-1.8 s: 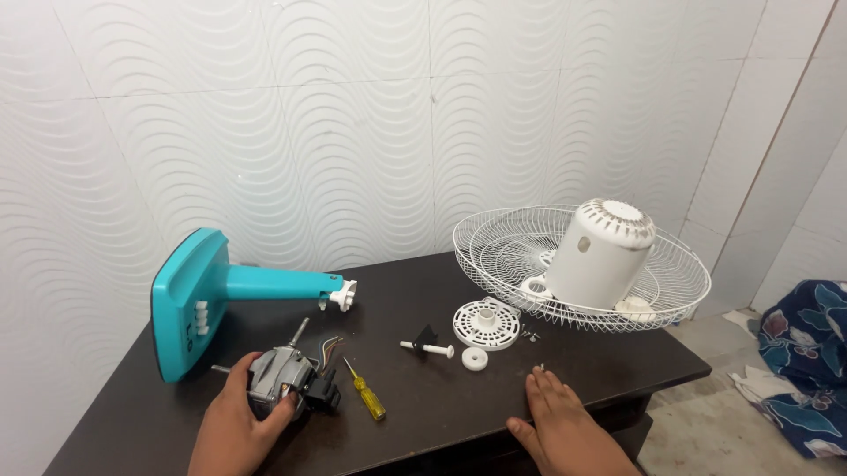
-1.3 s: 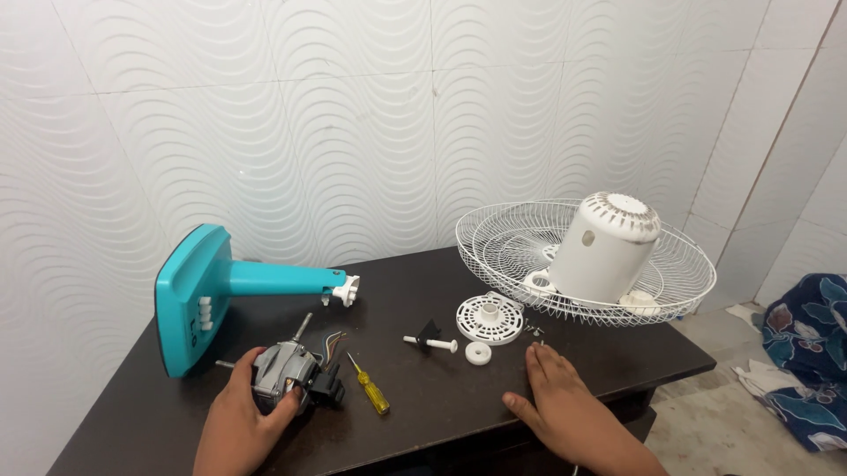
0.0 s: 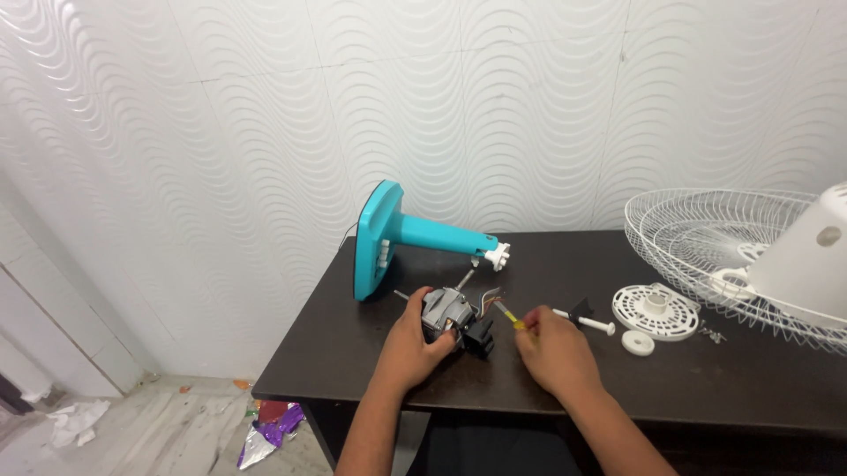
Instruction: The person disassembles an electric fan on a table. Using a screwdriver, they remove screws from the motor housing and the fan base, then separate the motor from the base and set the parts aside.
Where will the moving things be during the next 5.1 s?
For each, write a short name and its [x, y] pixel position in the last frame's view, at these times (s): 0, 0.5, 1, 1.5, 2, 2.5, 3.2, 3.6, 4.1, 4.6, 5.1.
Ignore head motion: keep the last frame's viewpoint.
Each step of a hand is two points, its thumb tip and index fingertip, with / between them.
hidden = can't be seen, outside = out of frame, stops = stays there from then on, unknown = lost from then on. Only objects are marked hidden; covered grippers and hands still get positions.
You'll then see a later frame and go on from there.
yellow-handled screwdriver: [517, 324] [514, 348] [513, 342] [513, 338] [513, 340] [507, 338] stops
right hand: [522, 330]/[530, 324] [511, 349]/[507, 329] [516, 340]/[513, 334] [516, 336]/[515, 333] [518, 335]/[513, 336] [506, 348]/[512, 336] [510, 332]/[508, 324] [503, 341]/[503, 330] [507, 329]/[501, 323] [503, 341]/[500, 324] [505, 342]/[500, 324]

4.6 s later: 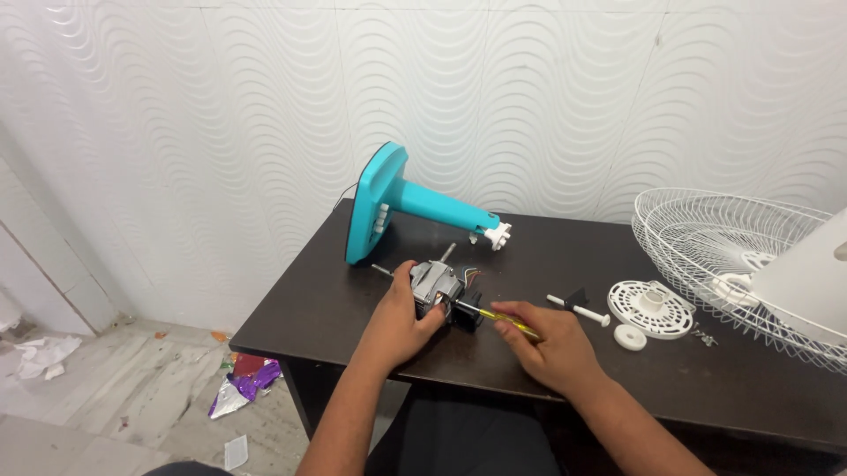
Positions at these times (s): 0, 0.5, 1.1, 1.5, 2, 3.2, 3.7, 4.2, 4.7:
right hand: [497, 325]/[496, 308] [498, 327]/[495, 308] [501, 323]/[502, 318] [499, 326]/[499, 306] [509, 311]/[509, 313] [501, 322]/[502, 311] [504, 325]/[505, 314] [502, 329]/[500, 314] [502, 332]/[499, 314]

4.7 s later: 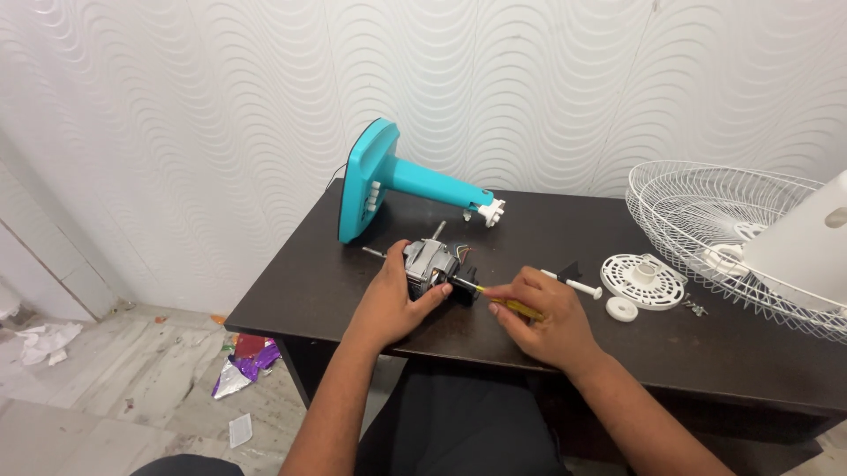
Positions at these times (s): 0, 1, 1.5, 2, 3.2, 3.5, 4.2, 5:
right hand: [496, 309]/[492, 291] [495, 304]/[496, 287] [495, 305]/[497, 287] [493, 304]/[493, 288] [501, 287]/[496, 282] [495, 303]/[490, 288] stops

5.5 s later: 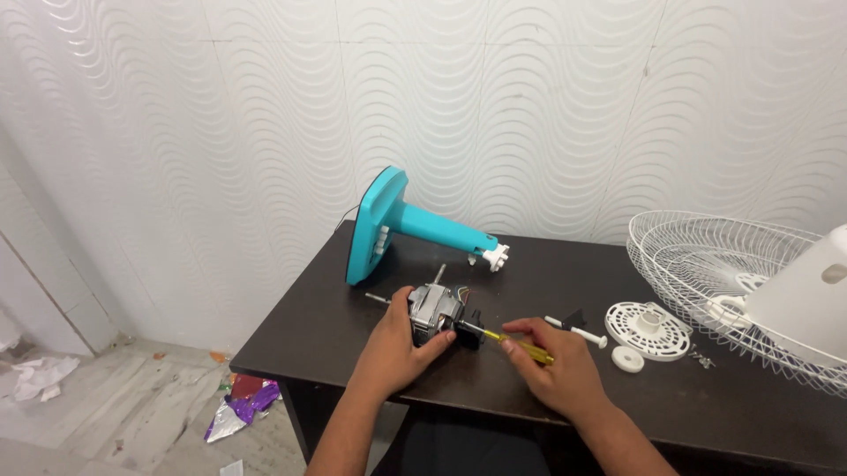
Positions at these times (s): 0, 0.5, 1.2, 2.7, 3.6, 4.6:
right hand: [508, 344]/[509, 332] [508, 340]/[509, 333] [509, 340]/[508, 335] [499, 339]/[508, 333] [470, 327]/[477, 319] [473, 327]/[479, 321]

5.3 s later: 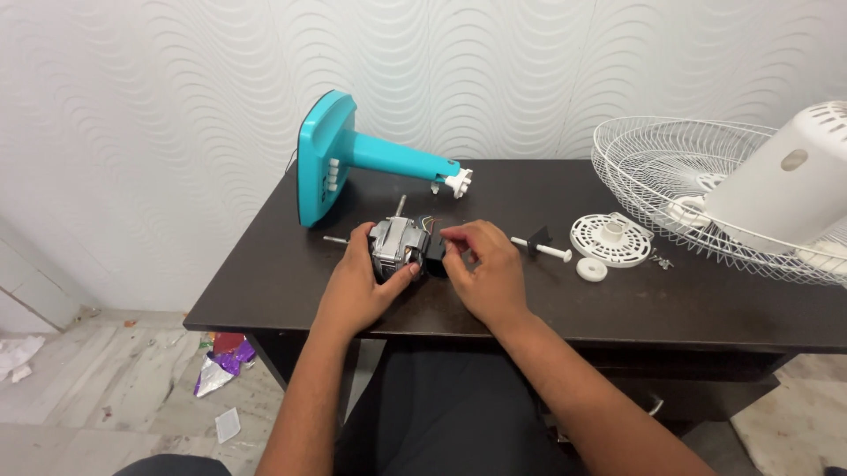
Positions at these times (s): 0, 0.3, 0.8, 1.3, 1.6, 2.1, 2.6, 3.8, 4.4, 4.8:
small silver screw: [447, 239] [449, 239] [599, 273] [677, 281] [690, 284] [698, 276] [688, 275] hidden hidden hidden
left hand: [413, 268]/[370, 224] [413, 269]/[371, 225] [415, 269]/[372, 225] [412, 268]/[367, 227] [413, 270]/[368, 229] [410, 272]/[366, 231] [413, 270]/[367, 231] [389, 274]/[381, 226] [380, 266]/[380, 227] [384, 266]/[382, 226]
right hand: [449, 245]/[446, 235] [448, 243]/[449, 233] [599, 277]/[604, 266] [684, 281]/[691, 274] [689, 305]/[712, 285] [658, 324]/[685, 287] [649, 326]/[679, 289] [528, 427]/[496, 387] [413, 301]/[427, 254] [414, 307]/[428, 250]

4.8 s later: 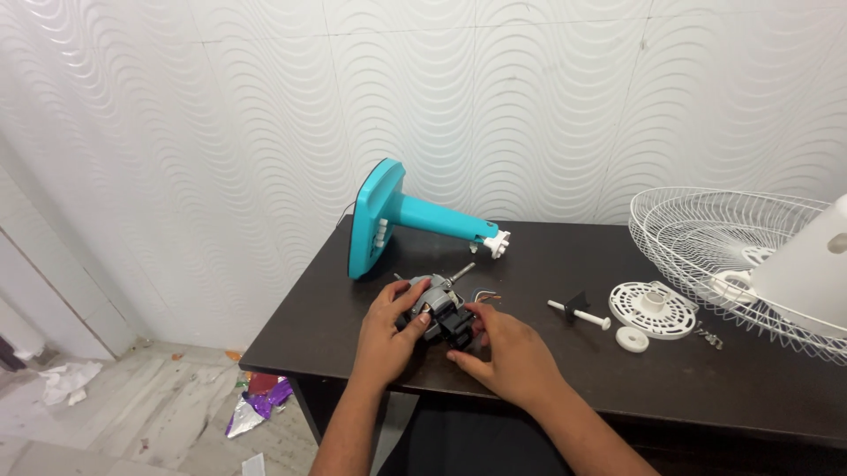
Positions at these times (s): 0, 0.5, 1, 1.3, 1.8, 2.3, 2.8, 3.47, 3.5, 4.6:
grey metal fan motor with black gearbox: [438, 307] [440, 303] [442, 305] [432, 303] [427, 303] stops
yellow-handled screwdriver: [499, 334] [499, 334] [499, 334] [499, 334] [499, 334] [495, 312] [484, 325] [484, 321] stops
left hand: [425, 317]/[424, 278] [429, 316]/[423, 274] [426, 340]/[414, 274] [435, 341]/[410, 262] [457, 335]/[400, 270] [460, 341]/[381, 267] [460, 337]/[387, 271] [458, 338]/[384, 272] stops
right hand: [452, 359]/[466, 304] [462, 350]/[465, 295] [474, 351]/[451, 301] [470, 347]/[454, 316] [507, 320]/[519, 301] [493, 322]/[505, 319] [482, 330]/[481, 310] [496, 316]/[484, 316] [496, 315]/[484, 316] [493, 311]/[497, 314]

